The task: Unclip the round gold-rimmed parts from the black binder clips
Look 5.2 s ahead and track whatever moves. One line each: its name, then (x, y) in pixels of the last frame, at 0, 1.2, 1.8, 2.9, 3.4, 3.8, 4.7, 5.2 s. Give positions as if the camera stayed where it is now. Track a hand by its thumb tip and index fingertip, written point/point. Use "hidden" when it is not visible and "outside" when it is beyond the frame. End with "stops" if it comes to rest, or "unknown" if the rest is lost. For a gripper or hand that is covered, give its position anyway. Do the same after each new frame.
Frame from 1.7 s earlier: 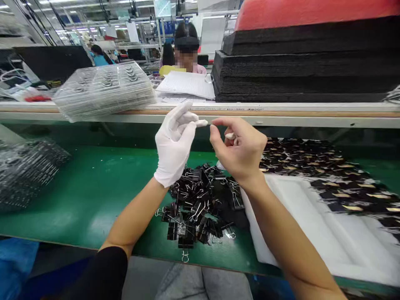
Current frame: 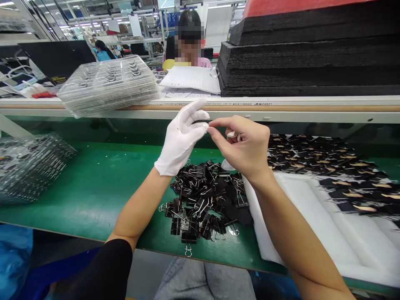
loose white fabric glove: (233, 138) (229, 156) (229, 156) (225, 153) (234, 155) (227, 167) stops
left hand: (214, 127)/(205, 103) (219, 126)/(208, 100) (202, 111)/(209, 97) (167, 115)/(207, 78) (154, 111)/(200, 73) (243, 199)/(263, 107) (245, 195)/(268, 116) (244, 185)/(255, 116)
right hand: (212, 128)/(209, 130) (213, 126)/(213, 132) (222, 115)/(219, 123) (216, 133)/(215, 141) (224, 118)/(219, 120) (215, 132)/(220, 146) (222, 142)/(234, 154) (213, 136)/(216, 136)

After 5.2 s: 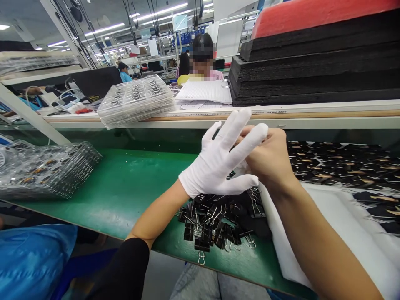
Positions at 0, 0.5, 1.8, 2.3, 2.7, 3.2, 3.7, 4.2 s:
loose white fabric glove: (241, 170) (242, 176) (247, 160) (248, 155) (247, 156) (246, 157) (245, 156) (251, 158)
left hand: (258, 190)/(264, 126) (264, 195)/(279, 135) (250, 167)/(252, 111) (253, 166)/(256, 112) (255, 170)/(259, 114) (254, 168)/(256, 115) (252, 163)/(249, 111) (254, 165)/(260, 117)
right hand: (226, 143)/(229, 143) (236, 149)/(245, 155) (229, 139)/(230, 146) (230, 134)/(247, 145) (233, 133)/(237, 138) (237, 138)/(253, 146) (234, 134)/(250, 144) (243, 136)/(254, 144)

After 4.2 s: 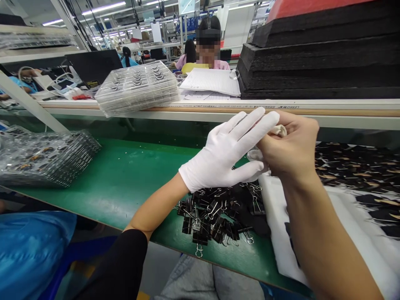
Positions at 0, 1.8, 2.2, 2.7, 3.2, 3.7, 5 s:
loose white fabric glove: (260, 154) hidden (249, 159) (245, 148) (236, 167) (241, 150) (253, 138)
left hand: (262, 162)/(278, 108) (263, 173)/(296, 135) (248, 155)/(259, 103) (241, 150)/(253, 99) (189, 104)/(211, 76) (184, 103)/(218, 82) (251, 163)/(254, 100)

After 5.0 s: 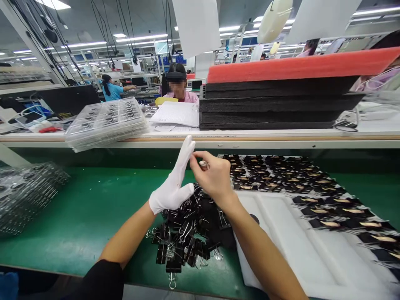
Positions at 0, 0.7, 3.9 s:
loose white fabric glove: (204, 166) hidden (176, 191)
left hand: (194, 191)/(193, 144) (206, 202)/(208, 160) (153, 166)/(176, 165)
right hand: (191, 158)/(189, 160) (190, 172)/(191, 174) (177, 161)/(172, 167)

